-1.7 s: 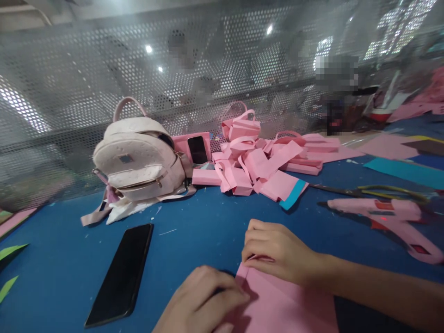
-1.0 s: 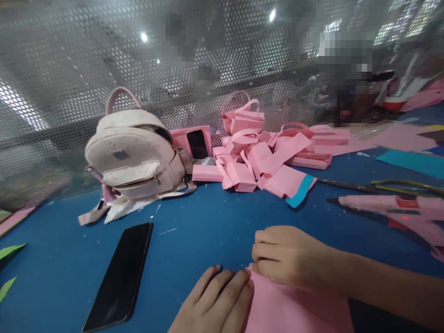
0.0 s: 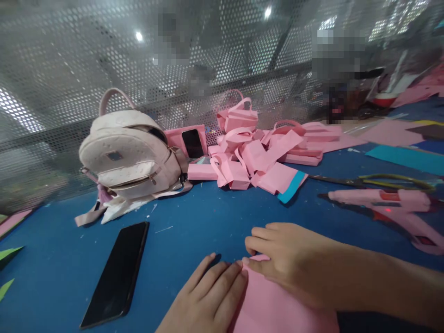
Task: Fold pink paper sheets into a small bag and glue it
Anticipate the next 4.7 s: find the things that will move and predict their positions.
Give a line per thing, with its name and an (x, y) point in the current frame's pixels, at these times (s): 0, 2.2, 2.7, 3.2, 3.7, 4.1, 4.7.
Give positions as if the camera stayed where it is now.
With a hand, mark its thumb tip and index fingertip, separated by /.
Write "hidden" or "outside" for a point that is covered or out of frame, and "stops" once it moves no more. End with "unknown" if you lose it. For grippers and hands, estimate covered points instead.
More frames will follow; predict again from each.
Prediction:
creased pink paper sheet: (277, 310) outside outside outside outside (253, 313) (260, 314)
left hand: (247, 321)/(249, 274) outside/(263, 293) outside/(262, 295) (212, 322)/(211, 325) outside (214, 275)/(205, 262) (217, 263)/(217, 276)

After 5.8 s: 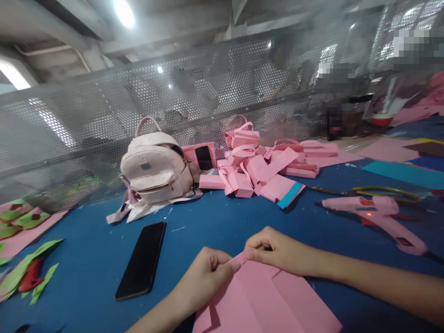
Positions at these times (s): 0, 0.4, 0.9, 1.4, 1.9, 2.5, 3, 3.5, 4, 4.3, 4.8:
creased pink paper sheet: (262, 301) (265, 319) (264, 301) (253, 270) (250, 258) (243, 250) (250, 259) (250, 257) (257, 261) (259, 270) (255, 271)
left hand: (243, 260)/(221, 280) (243, 266)/(217, 282) (233, 257)/(222, 286) (220, 247)/(207, 271) (218, 244)/(208, 268) unknown
right hand: (244, 254)/(259, 267) (244, 263)/(257, 276) (249, 252)/(264, 267) (250, 234)/(266, 243) (250, 232)/(265, 241) (251, 224)/(269, 235) (249, 231)/(249, 244) (249, 231)/(255, 245) (255, 242)/(250, 245) (253, 253)/(256, 263) (254, 257)/(255, 266)

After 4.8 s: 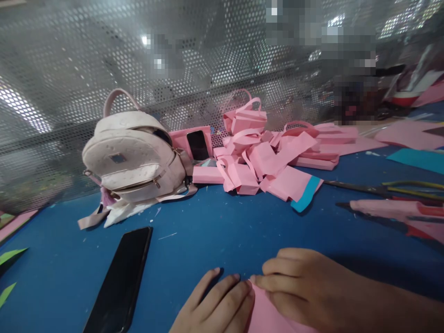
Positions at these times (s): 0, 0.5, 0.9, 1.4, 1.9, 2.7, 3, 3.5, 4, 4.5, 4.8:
creased pink paper sheet: (274, 319) outside outside outside outside outside outside (255, 304) (254, 290) (253, 301) (257, 307)
left hand: (242, 319)/(256, 297) outside/(278, 315) outside/(282, 331) outside outside (189, 319)/(206, 301) (194, 278)/(201, 270) (191, 263)/(191, 253) (191, 261)/(188, 264) (197, 270)/(197, 253) (198, 273)/(201, 260)
right hand: (272, 297)/(271, 304) (279, 313)/(282, 315) (271, 309)/(256, 299) unknown

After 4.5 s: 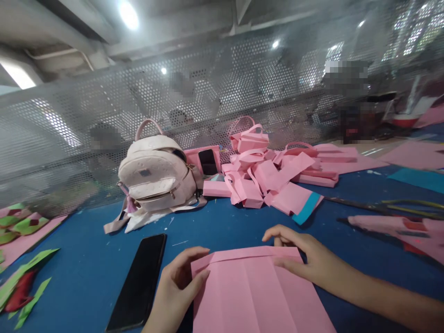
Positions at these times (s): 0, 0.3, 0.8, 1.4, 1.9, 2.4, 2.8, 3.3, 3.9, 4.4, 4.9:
creased pink paper sheet: (255, 296) (259, 302) (253, 306) (249, 301) (245, 298) (260, 295) (257, 309) outside outside outside outside
left hand: (208, 267)/(208, 254) (209, 270)/(211, 261) (201, 259)/(199, 275) (199, 256)/(191, 274) (194, 252)/(184, 272) (211, 265)/(209, 268) (214, 274)/(212, 283) (232, 280)/(229, 288) (258, 283)/(252, 280) (254, 320)/(245, 293) (234, 282)/(239, 287)
right hand: (273, 255)/(265, 241) (274, 258)/(266, 255) (281, 264)/(268, 256) (274, 250)/(285, 268) (274, 249)/(289, 265) (273, 242)/(279, 252) (275, 265)/(282, 274) (253, 292)/(248, 286) (263, 290)/(267, 295) (284, 299)/(282, 302) (270, 276)/(273, 279)

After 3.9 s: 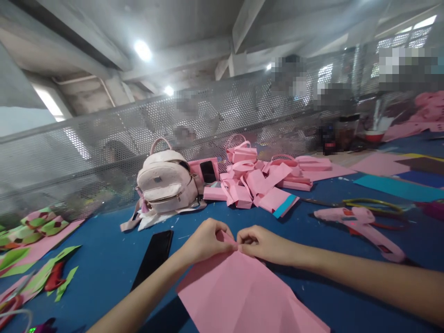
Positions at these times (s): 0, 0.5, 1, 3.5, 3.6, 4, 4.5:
creased pink paper sheet: (243, 294) (235, 297) (233, 289) (225, 265) (221, 265) (214, 271) (223, 287)
left hand: (237, 245)/(234, 246) (235, 272)/(231, 259) (224, 253)/(227, 256) unknown
right hand: (240, 251)/(244, 255) (255, 258)/(253, 260) (250, 249)/(251, 251) (251, 253)/(248, 256) (247, 253)/(239, 252) (229, 263)/(218, 256) (196, 275)/(188, 270)

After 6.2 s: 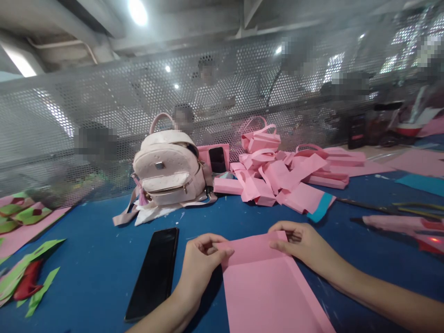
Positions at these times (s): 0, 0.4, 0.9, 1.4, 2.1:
creased pink paper sheet: (267, 287) (268, 287) (267, 289) (268, 289) (271, 298)
left hand: (234, 247)/(229, 245) (234, 249)/(230, 245) (236, 251)/(239, 247) (234, 247)/(236, 248) (237, 254)/(244, 255)
right hand: (267, 242)/(269, 238) (267, 242)/(269, 238) (268, 246)/(270, 243) (267, 244)/(270, 243) (266, 250)/(266, 250)

